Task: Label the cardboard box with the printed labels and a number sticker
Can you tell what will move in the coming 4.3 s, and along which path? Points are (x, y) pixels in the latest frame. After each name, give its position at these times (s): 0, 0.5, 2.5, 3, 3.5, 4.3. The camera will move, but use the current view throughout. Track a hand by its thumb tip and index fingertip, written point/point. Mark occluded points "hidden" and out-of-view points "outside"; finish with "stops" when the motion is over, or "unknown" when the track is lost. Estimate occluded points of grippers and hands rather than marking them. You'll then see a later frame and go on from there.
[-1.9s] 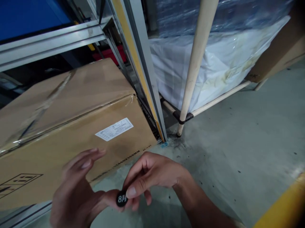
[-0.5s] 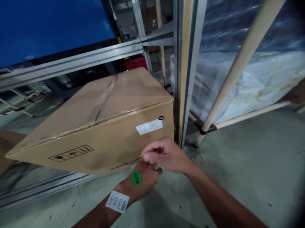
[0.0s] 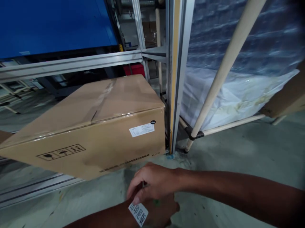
small white printed label: (139, 212) (144, 169) (124, 139) (121, 145) stops
round green sticker: (156, 202) hidden (89, 165) (115, 187) (124, 179) (126, 148)
right hand: (133, 208)/(128, 201) (145, 162)/(145, 166) (130, 140)/(126, 144) (114, 181)/(108, 186) (121, 173)/(129, 175) (128, 146)/(127, 144)

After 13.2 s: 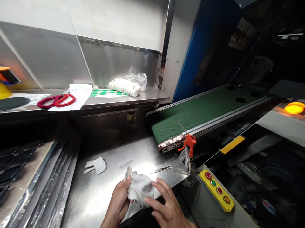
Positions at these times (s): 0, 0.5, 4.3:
white work glove: (140, 187) (127, 189) hidden
white work glove: (97, 166) (97, 166) (111, 169)
left hand: (135, 174)/(135, 181) (111, 185)/(111, 189) (106, 169)/(108, 171)
right hand: (158, 206)/(149, 195) (138, 189)/(132, 190) (125, 198)/(123, 184)

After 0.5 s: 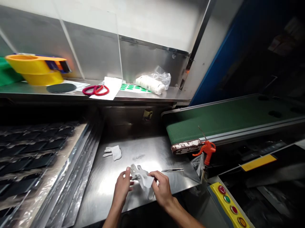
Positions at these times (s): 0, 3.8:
white work glove: (113, 152) (126, 157)
left hand: (129, 171)/(128, 174) (126, 155)/(127, 158)
right hand: (153, 181)/(148, 180) (139, 186)/(138, 173)

